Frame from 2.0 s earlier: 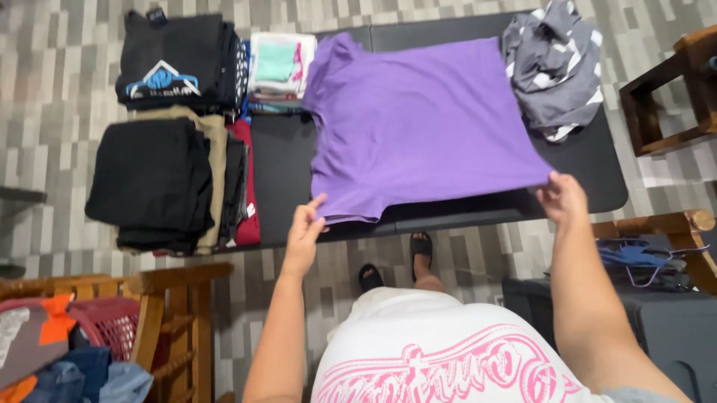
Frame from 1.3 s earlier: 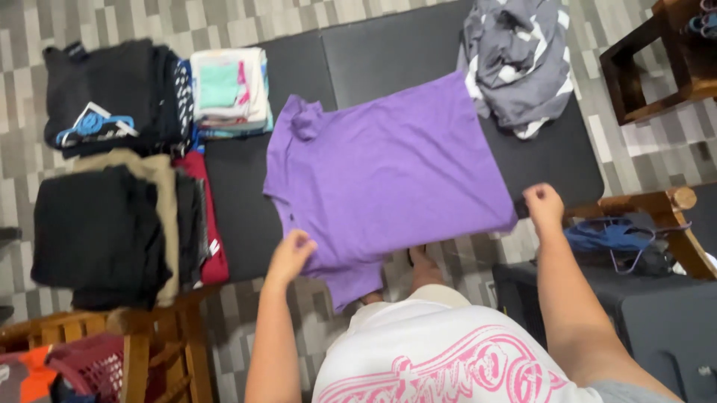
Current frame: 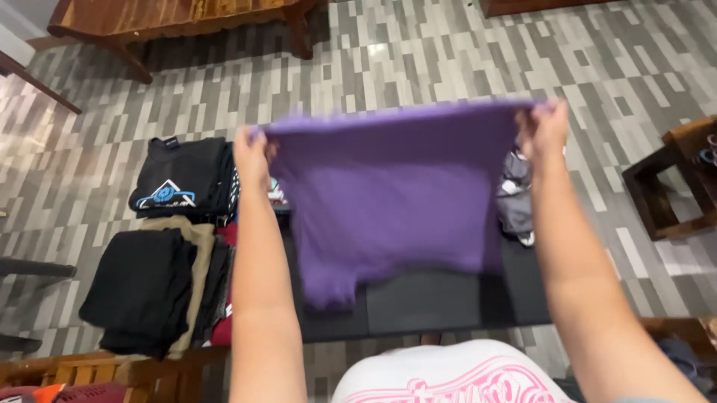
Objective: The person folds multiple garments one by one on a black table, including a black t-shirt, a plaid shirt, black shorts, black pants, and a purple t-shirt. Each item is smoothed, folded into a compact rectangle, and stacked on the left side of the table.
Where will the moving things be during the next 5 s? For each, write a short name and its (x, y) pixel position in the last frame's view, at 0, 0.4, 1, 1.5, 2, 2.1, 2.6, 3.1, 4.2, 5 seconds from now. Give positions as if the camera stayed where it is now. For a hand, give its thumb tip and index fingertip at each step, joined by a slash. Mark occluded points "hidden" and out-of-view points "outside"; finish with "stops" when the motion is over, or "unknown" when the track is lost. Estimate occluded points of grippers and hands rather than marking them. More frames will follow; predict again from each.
purple t-shirt: (392, 190) (395, 134) (383, 205) (382, 208) (387, 230) (389, 232) (385, 245) (393, 256) (400, 254) (391, 266)
left hand: (263, 135)/(260, 129) (261, 183)/(259, 173) (308, 302)/(298, 294) (297, 317)/(296, 311) (293, 301)/(279, 284) (297, 290)/(278, 280) (260, 305)/(261, 307) (292, 253)/(280, 242) (297, 229)/(299, 223) (305, 278)/(302, 276)
right hand: (535, 110)/(545, 99) (586, 137)/(602, 126) (505, 274)/(508, 269) (504, 279)/(506, 272) (503, 288)/(505, 287) (497, 265)/(505, 261) (495, 264)/(503, 265) (483, 219)/(488, 209) (500, 205)/(503, 204) (496, 260)/(500, 254)

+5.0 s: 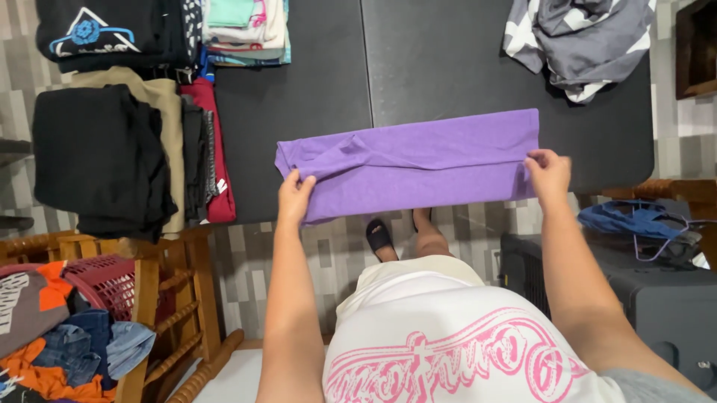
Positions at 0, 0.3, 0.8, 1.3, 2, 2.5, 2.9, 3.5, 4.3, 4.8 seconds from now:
purple t-shirt: (409, 166) (405, 168) (414, 169) (406, 173) (418, 169) (414, 168) (423, 175) (407, 144) (400, 128) (411, 105)
left hand: (314, 179)/(309, 176) (321, 180)/(311, 174) (315, 172)/(305, 161) (321, 181)/(305, 165) (318, 175)/(313, 171) (365, 187)/(357, 158) (319, 154)/(315, 143) (323, 157)/(306, 135) (343, 229)/(340, 226) (300, 128)/(310, 126)
right hand: (526, 160)/(532, 153) (403, 167)/(399, 153) (388, 175)/(382, 153) (381, 180)/(384, 162) (381, 167)/(388, 165) (452, 152)/(455, 142) (514, 130)/(518, 126) (500, 132)/(506, 118) (527, 178)/(548, 177) (557, 113)/(559, 104)

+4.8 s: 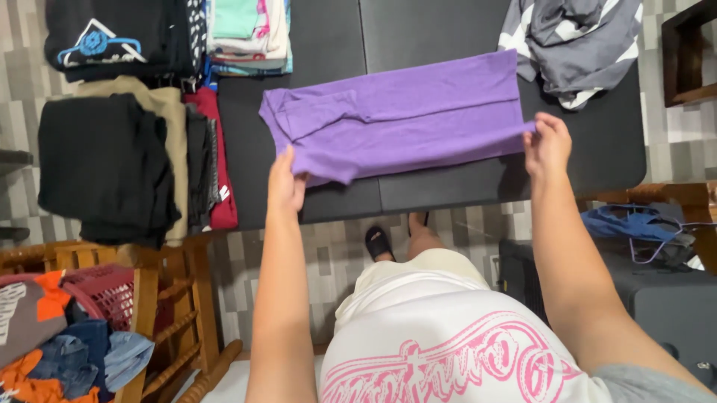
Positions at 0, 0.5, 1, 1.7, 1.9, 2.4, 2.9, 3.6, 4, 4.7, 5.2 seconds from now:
purple t-shirt: (398, 121) (386, 131) (393, 139) (418, 129) (412, 128) (402, 139) (358, 140) (357, 144) (352, 147) (317, 152) (325, 151)
left hand: (288, 149)/(298, 146) (317, 189)/(292, 173) (308, 145)/(297, 125) (329, 175)/(334, 165) (351, 178)/(346, 163) (394, 173)/(379, 141) (385, 145)/(369, 128) (398, 158)/(391, 129) (381, 163)/(376, 134) (290, 164)/(276, 152) (327, 197)/(325, 162)
right hand: (540, 123)/(541, 114) (462, 154)/(473, 131) (353, 174)/(330, 162) (403, 156)/(397, 152) (430, 152)/(424, 146) (501, 117)/(516, 108) (397, 142)/(396, 117) (429, 148)/(431, 130) (426, 156)/(435, 126) (310, 172)/(302, 143) (338, 147)/(340, 132)

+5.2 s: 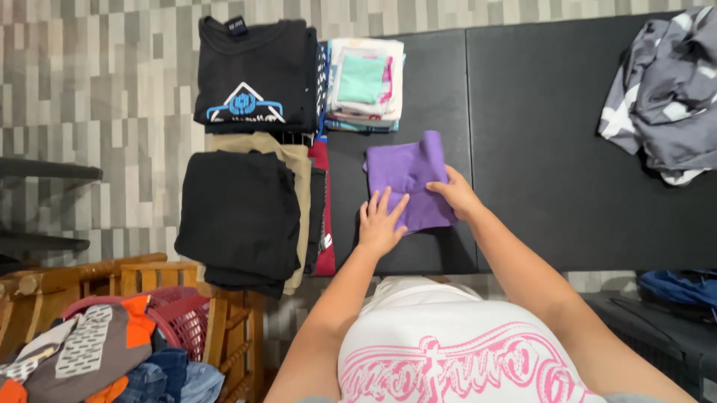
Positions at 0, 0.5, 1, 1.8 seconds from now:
purple t-shirt: (409, 185) (410, 184) (423, 193) (261, 71)
left hand: (404, 230)/(408, 196) (341, 182)/(362, 181) (391, 211)/(380, 181) (212, 95)/(196, 51)
right hand: (427, 184)/(427, 167) (417, 225)/(404, 211) (443, 197)/(444, 188) (303, 71)/(306, 45)

